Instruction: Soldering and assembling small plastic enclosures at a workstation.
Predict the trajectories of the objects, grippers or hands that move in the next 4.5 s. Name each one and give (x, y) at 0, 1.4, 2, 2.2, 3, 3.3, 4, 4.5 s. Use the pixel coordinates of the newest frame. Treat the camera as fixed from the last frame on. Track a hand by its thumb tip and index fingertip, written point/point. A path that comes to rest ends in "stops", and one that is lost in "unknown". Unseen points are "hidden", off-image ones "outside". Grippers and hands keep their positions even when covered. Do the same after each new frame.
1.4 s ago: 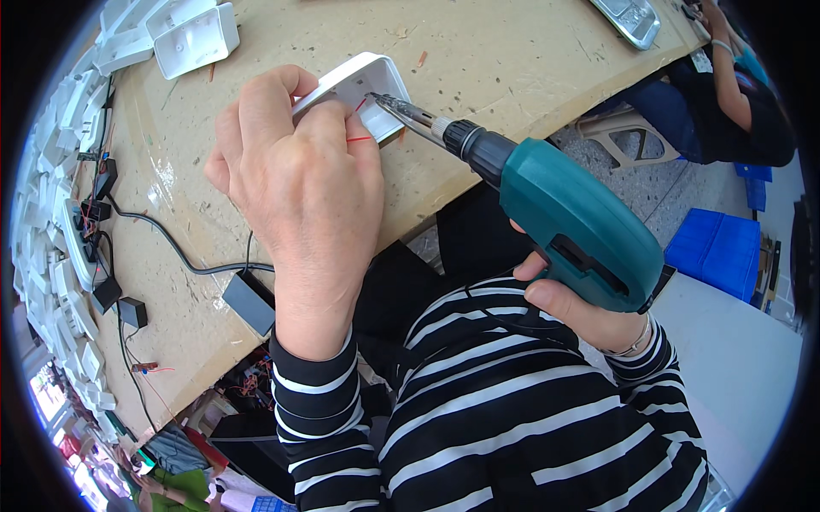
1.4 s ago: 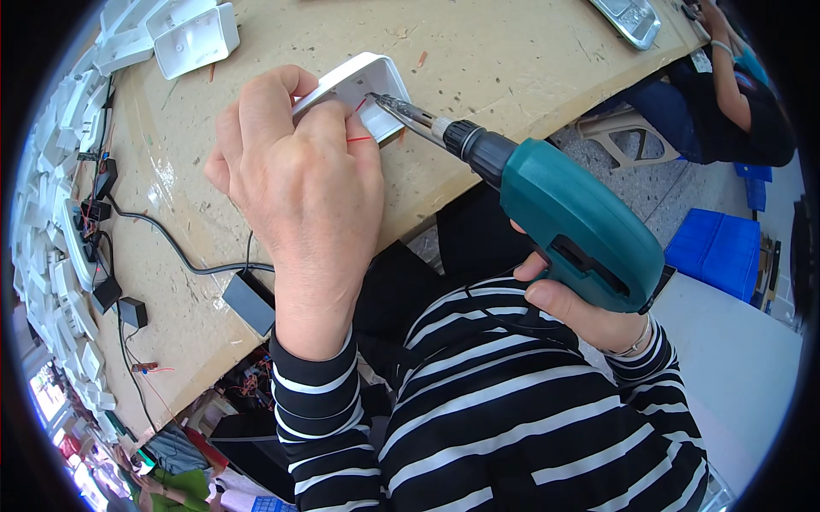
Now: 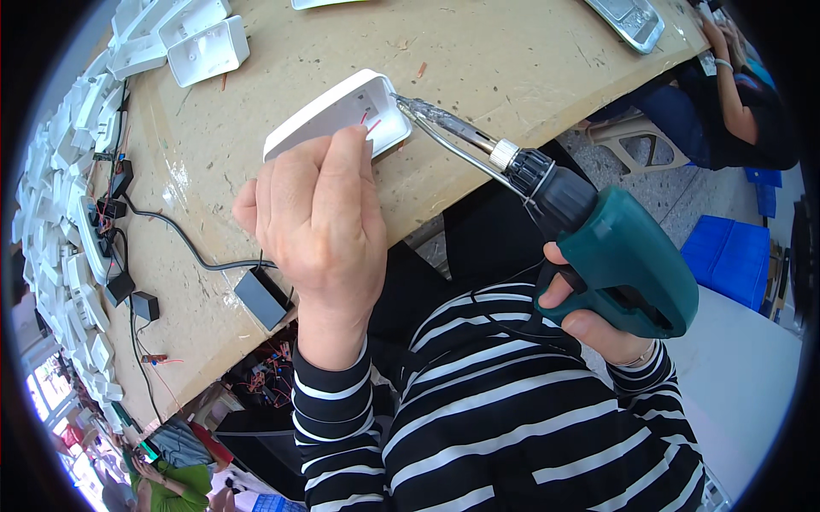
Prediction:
teal soldering gun: (609, 250) (563, 213) (554, 204) (554, 204) (551, 209) (553, 212) (550, 212) (568, 224)
white plastic enclosure: (338, 118) (360, 110) stops
left hand: (358, 154)/(359, 136) (339, 125)/(339, 123) stops
right hand: (558, 330)/(557, 242) (518, 285)/(536, 201) (516, 277)/(530, 196) (519, 279)/(532, 197) (515, 278)/(531, 198) (515, 283)/(530, 201) (512, 283)/(527, 202) (520, 293)/(537, 211)

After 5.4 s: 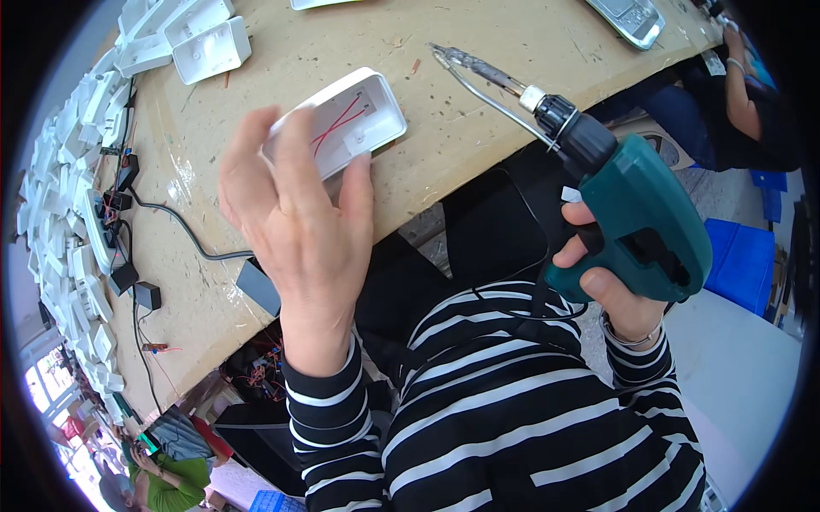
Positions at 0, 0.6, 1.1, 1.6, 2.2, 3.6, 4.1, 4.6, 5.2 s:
teal soldering gun: (634, 205) (678, 166) (632, 137) (651, 137) (630, 128) (517, 70) (396, 73) (513, 88) (548, 234)
white plastic enclosure: (338, 123) (122, 306) (305, 444) hidden hidden hidden hidden hidden hidden
white plastic enclosure: (211, 51) (211, 51) (211, 51) (209, 60) (288, 135) (285, 134) (285, 134) (285, 134) (302, 121)
black battery with red-wired circuit board: (259, 285) (244, 345) hidden hidden hidden hidden hidden hidden hidden
black battery with red-wired circuit board: (147, 296) (147, 296) (147, 296) (147, 296) (147, 296) (217, 306) (218, 289) (224, 288) (224, 284)
left hand: (343, 156)/(310, 111) (161, 357)/(105, 301) (309, 461)/(276, 442) (189, 61)/(183, 26) (285, 140)/(266, 101) (183, 238)/(177, 220) (290, 185)/(282, 159) (301, 176)/(296, 162) (290, 149)/(283, 138)
right hand: (581, 272)/(590, 177) (669, 225)/(635, 143) (629, 190)/(580, 118) (647, 193)/(604, 120) (628, 189)/(581, 119) (534, 103)/(448, 65) (383, 92)/(349, 80) (502, 151)/(452, 91) (502, 323)/(496, 231)

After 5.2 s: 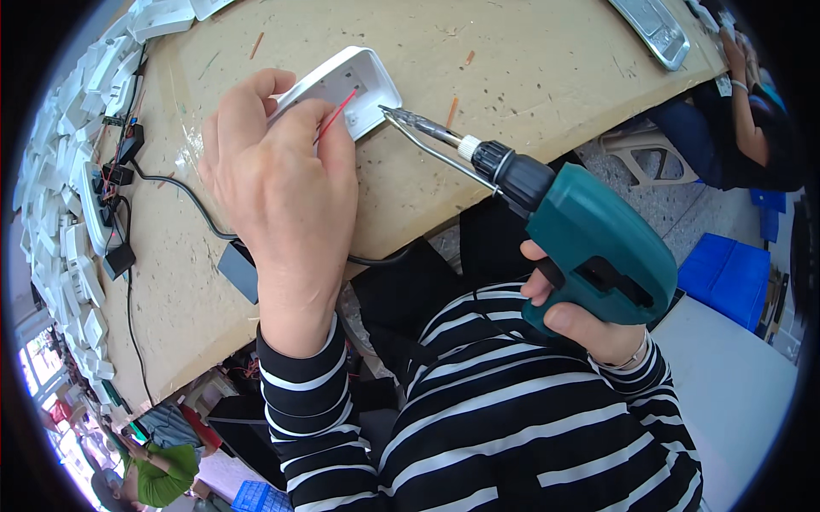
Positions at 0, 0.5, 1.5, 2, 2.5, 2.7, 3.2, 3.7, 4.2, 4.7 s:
teal soldering gun: (589, 237) (577, 219) (563, 178) (556, 172) (554, 170) (552, 173) (557, 174) (566, 176) (566, 177) (618, 203)
white plastic enclosure: (338, 97) (343, 90) (347, 85) stops
left hand: (330, 124)/(324, 111) (330, 114)/(322, 105) stops
right hand: (541, 321)/(538, 230) (527, 303)/(537, 198) (523, 267)/(530, 167) (520, 250)/(530, 206) (520, 254)/(530, 201) (516, 261)/(525, 205) (517, 257)/(524, 207) (524, 261)/(531, 208) (527, 270)/(536, 166) (562, 295)/(572, 180)

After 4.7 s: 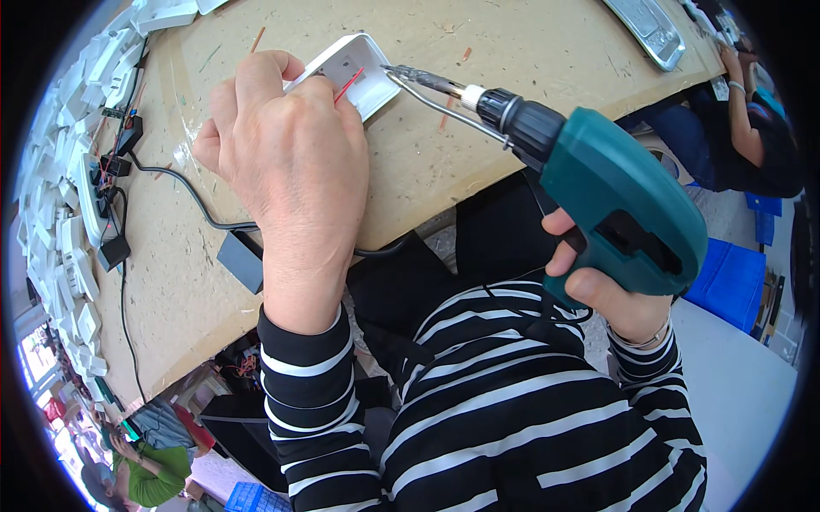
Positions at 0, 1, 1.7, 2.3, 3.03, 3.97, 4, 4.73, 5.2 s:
teal soldering gun: (612, 195) (632, 194) (607, 194) (588, 182) (566, 157) (547, 155) (547, 155) (559, 163) (549, 158)
left hand: (331, 103)/(321, 103) (334, 121)/(340, 112) (332, 97)/(328, 103) (328, 98)/(327, 105) (329, 92)/(327, 107) stops
right hand: (558, 286)/(567, 173) (579, 278)/(591, 170) (559, 285)/(563, 180) (548, 266)/(549, 173) (529, 236)/(531, 184) (522, 236)/(527, 144) (522, 236)/(527, 144) (528, 241)/(537, 152) (522, 240)/(529, 147)

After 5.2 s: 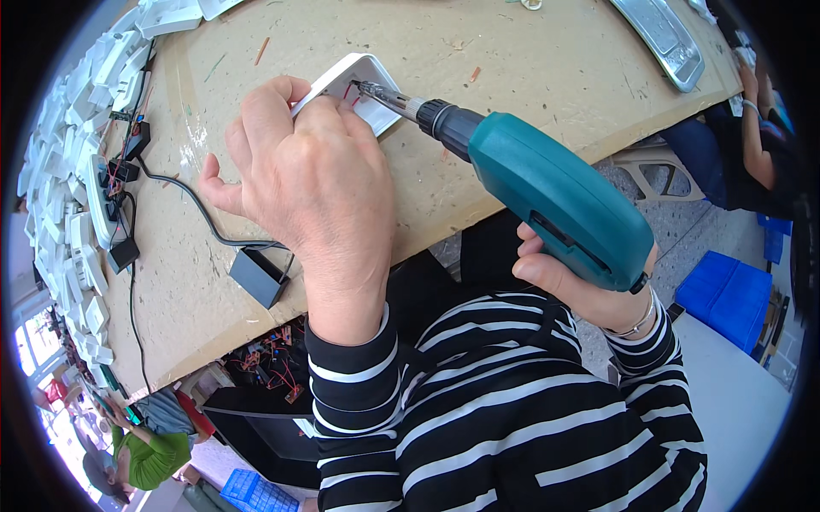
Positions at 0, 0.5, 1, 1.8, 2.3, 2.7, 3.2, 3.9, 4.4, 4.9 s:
teal soldering gun: (551, 192) (599, 215) (632, 217) (680, 217) (656, 189) (673, 165) (664, 141) (683, 174) (674, 166) (676, 168)
white plastic enclosure: (351, 96) (355, 96) (352, 97) (127, 343) (301, 439) (301, 439) (301, 439) (301, 439) (301, 439) hidden
white plastic enclosure: (220, 6) (220, 6) (220, 6) (220, 6) (220, 6) outside (222, 49) (330, 129) stops
black battery with red-wired circuit board: (259, 276) (260, 276) (260, 279) (239, 324) hidden hidden hidden hidden hidden hidden
black battery with red-wired circuit board: hidden hidden hidden hidden hidden hidden hidden hidden (138, 179) (154, 277)
left hand: (335, 108)/(334, 123) (335, 112)/(334, 123) (335, 114)/(329, 121) (156, 343)/(126, 293) (234, 446)/(204, 418) outside (195, 51)/(189, 33) (152, 132)/(138, 118) (133, 188)/(128, 177) (115, 274)/(118, 263)
right hand: (517, 273)/(532, 179) (540, 291)/(562, 210) (572, 297)/(593, 188) (640, 279)/(655, 181) (614, 252)/(621, 156) (643, 215)/(646, 142) (642, 184)/(638, 123) (653, 227)/(658, 149) (648, 219)/(650, 141) (663, 241)/(627, 140)

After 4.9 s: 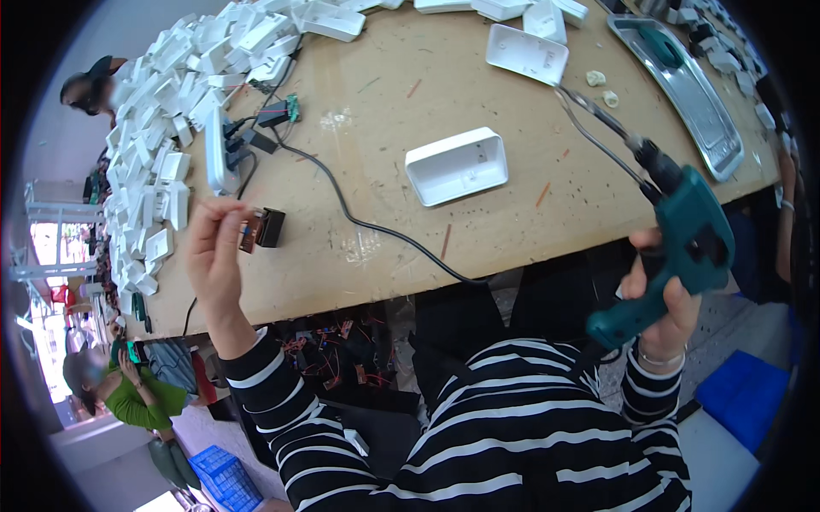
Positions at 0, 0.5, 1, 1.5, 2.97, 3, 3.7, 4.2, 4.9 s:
teal soldering gun: (689, 233) (561, 161) (575, 174) (592, 193) (638, 324) (636, 322) (619, 303) (626, 303) (643, 317)
white plastic enclosure: (456, 166) (456, 166) (456, 166) (456, 166) (478, 165) (479, 164) (492, 155) (492, 156) (482, 160)
black battery with red-wired circuit board: (266, 228) (352, 237) (364, 238) (371, 245) (360, 245) (362, 244) (371, 235) (379, 236) (371, 252)
left hand: (230, 210)/(236, 202) (461, 212)/(464, 208) (486, 224)/(483, 215) (488, 244)/(489, 234) (471, 179)/(466, 175) (471, 176)/(466, 173) (477, 167)/(472, 161) (482, 171)/(477, 163) (481, 174)/(478, 162)
right hand: (674, 283)/(659, 213) (554, 176)/(526, 142) (559, 206)/(545, 153) (537, 245)/(552, 171) (586, 357)/(607, 305) (583, 355)/(607, 303) (572, 339)/(597, 287) (580, 342)/(598, 287) (593, 357)/(606, 303)

